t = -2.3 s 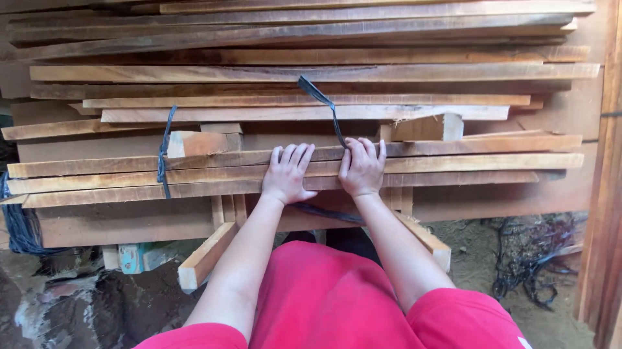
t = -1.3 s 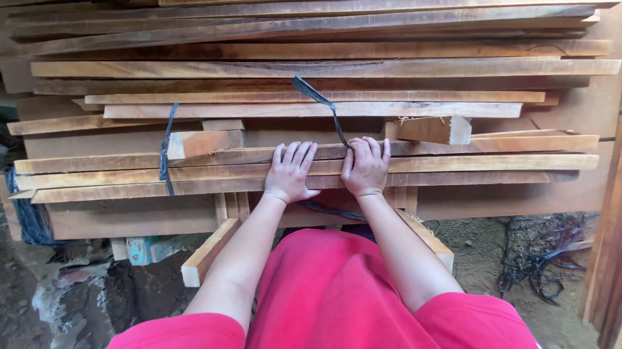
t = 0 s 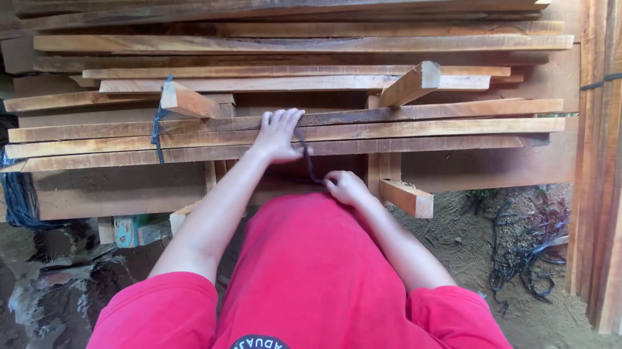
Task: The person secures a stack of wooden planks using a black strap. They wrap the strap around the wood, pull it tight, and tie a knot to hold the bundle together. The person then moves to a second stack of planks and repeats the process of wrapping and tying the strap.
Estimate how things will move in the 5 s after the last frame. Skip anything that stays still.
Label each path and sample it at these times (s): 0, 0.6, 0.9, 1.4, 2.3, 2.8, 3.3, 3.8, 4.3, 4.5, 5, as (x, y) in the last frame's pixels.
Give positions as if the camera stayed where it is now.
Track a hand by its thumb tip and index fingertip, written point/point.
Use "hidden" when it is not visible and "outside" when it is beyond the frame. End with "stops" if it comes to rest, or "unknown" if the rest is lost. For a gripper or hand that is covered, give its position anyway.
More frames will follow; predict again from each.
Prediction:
black plastic strap: (308, 160) (318, 166) (320, 111) (335, 107) (328, 107) (335, 92) (328, 87) (327, 104) (337, 86) (348, 93) (346, 96)
left hand: (304, 153)/(303, 110) (317, 105)/(312, 111) (335, 105)/(316, 115) (339, 103)/(337, 110) (331, 111)/(329, 112) (326, 114)/(330, 103) (333, 114)/(336, 111) (333, 105)/(329, 112) (340, 81)/(341, 91) (345, 94)/(347, 97) (330, 112)/(335, 112)
right hand: (328, 182)/(327, 182) (337, 163)/(334, 167) (342, 173)/(343, 179) (331, 186)/(339, 184) (337, 128)/(334, 147) (342, 4)/(333, 17) (351, 19)/(346, 26) (333, 117)/(336, 106) (338, 104)/(337, 104) (335, 108)/(335, 109) (335, 101)/(332, 106)

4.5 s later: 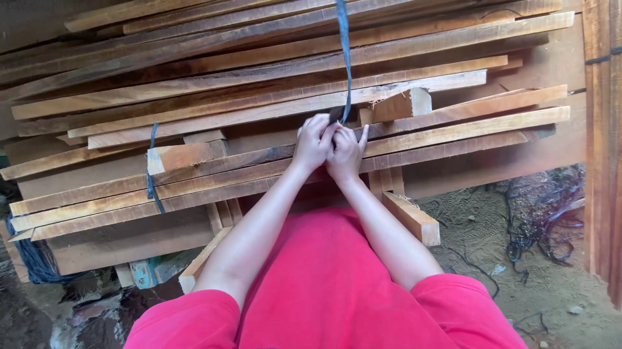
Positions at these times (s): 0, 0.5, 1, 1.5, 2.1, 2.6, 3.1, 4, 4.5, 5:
black plastic strap: (339, 120) (338, 123) (339, 132) (318, 114) (325, 112) (325, 120) (321, 122) (322, 128) (325, 120) (324, 137)
left hand: (336, 125)/(338, 127) (323, 139)/(328, 138) (326, 125)/(319, 134) (331, 119)/(326, 129) (326, 110)/(324, 122) (327, 117)/(323, 130) (324, 127)/(323, 125) (329, 122)/(323, 127) (328, 122)/(327, 124) (318, 110)/(316, 123)
right hand: (328, 136)/(327, 136) (326, 133)/(324, 139) (338, 141)/(328, 143) (327, 132)/(319, 131) (330, 120)/(323, 133) (334, 120)/(329, 128) (329, 135)/(323, 121) (325, 138)/(325, 134) (334, 120)/(327, 118) (328, 155)/(326, 157)

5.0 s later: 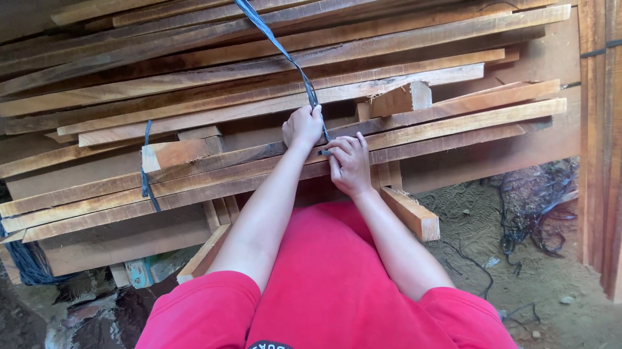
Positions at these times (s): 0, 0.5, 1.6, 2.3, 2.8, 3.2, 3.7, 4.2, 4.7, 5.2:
black plastic strap: (326, 136) (327, 135) (331, 149) (329, 135) (329, 140) (330, 140) (334, 117) (333, 139) (331, 141) (330, 134)
left hand: (319, 108)/(316, 121) (322, 104)/(319, 119) (328, 121)/(322, 132) (326, 117)/(331, 123) (325, 111)/(331, 127) (331, 110)/(335, 122) (332, 119)/(336, 124) (332, 119)/(336, 122) (340, 135)/(338, 134) (333, 123)/(332, 129)
right hand: (330, 155)/(328, 157) (329, 156)/(328, 155) (333, 167)/(330, 164) (334, 149)/(327, 155) (329, 163)/(326, 165) (330, 160)/(327, 164) (338, 119)/(325, 130) (335, 152)/(328, 164) (330, 158)/(329, 169) (337, 144)/(327, 150)

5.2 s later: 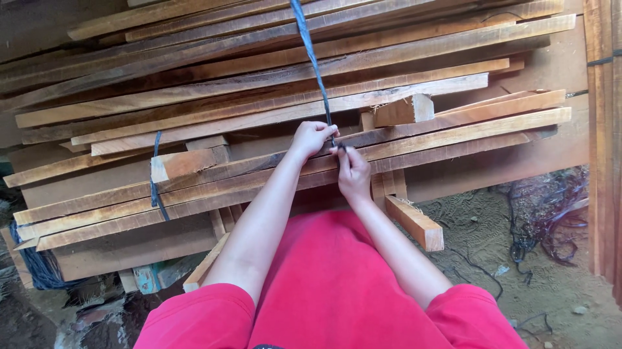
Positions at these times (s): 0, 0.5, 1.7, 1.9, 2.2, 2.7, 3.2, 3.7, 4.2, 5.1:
black plastic strap: (333, 140) (321, 121) (336, 126) (337, 129) (334, 128) (328, 132) (330, 133) (330, 134) stops
left hand: (336, 129)/(335, 134) (324, 119)/(326, 127) (333, 121)/(332, 130) (333, 126)/(333, 132) (332, 130)/(332, 128) (333, 132)/(333, 130) (332, 130)/(330, 131) (330, 117)/(325, 121) (336, 111)/(331, 118) (329, 110)/(330, 120)
right hand: (340, 150)/(330, 156) (326, 126)/(327, 129) (338, 123)/(332, 128) (342, 119)/(334, 126) (333, 135)/(338, 127) (340, 138)/(340, 136) (333, 140)/(339, 136) (334, 140)/(342, 146) (332, 149)/(337, 157) (340, 140)/(346, 140)

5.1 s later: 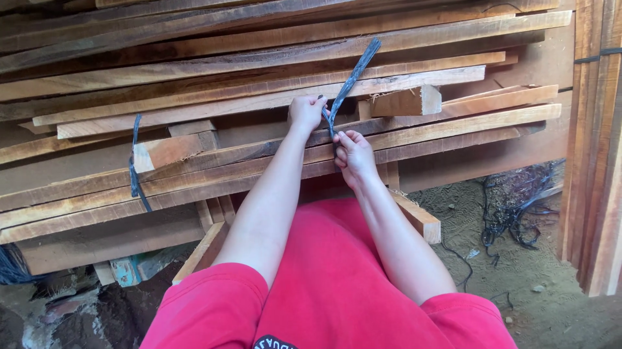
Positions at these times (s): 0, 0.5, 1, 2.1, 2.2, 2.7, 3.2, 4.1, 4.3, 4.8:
bundle of wooden planks: (282, 161) (282, 161) (282, 161) (282, 161) (282, 161) (287, 156) (271, 158) (276, 170) (281, 188) (276, 188)
black plastic strap: (331, 130) (330, 122) (330, 128) (327, 143) (327, 143) (327, 143) (306, 133) (331, 217) (342, 259) (386, 255)
left hand: (327, 99)/(327, 109) (328, 98)/(328, 106) (327, 98)/(327, 108) (298, 109)/(290, 108) (278, 131)/(268, 122) (277, 151)/(261, 141) (263, 150)/(262, 136) (238, 204)/(243, 203) (242, 209)/(253, 202) (251, 196)/(262, 186)
right hand: (340, 132)/(347, 132) (328, 131)/(335, 140) (333, 138)/(334, 145) (327, 150)/(332, 140) (312, 146)/(316, 137) (299, 147)/(304, 132) (274, 163)/(286, 141) (278, 194)/(286, 152) (296, 210)/(291, 177) (252, 195)/(281, 187)

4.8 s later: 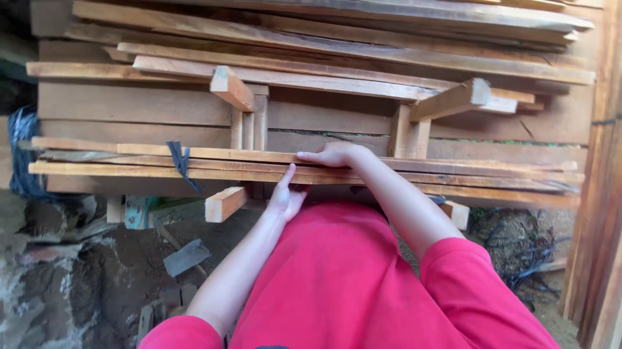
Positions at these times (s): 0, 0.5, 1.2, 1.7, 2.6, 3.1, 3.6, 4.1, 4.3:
bundle of wooden planks: (309, 169) (299, 166) (313, 171) (319, 174) (320, 174) (320, 176) (321, 148) (310, 144) (311, 145)
black plastic strap: (436, 201) (409, 190) (372, 175) (432, 201) (404, 198) (402, 198) (378, 151) (370, 118) (373, 113)
left hand: (293, 159)/(299, 160) (278, 150)/(295, 150) (303, 151)/(317, 173) (305, 159)/(317, 174) (274, 162)/(281, 167) (276, 162)/(284, 170) (267, 144)/(282, 155) (267, 125)/(271, 142) (269, 125)/(275, 141)
right hand: (297, 155)/(318, 164) (282, 149)/(300, 158) (317, 148)/(342, 158) (327, 159)/(340, 163) (337, 192)/(333, 157) (342, 196)/(344, 158) (332, 160)/(339, 129) (331, 133)/(349, 129) (334, 134)/(349, 128)

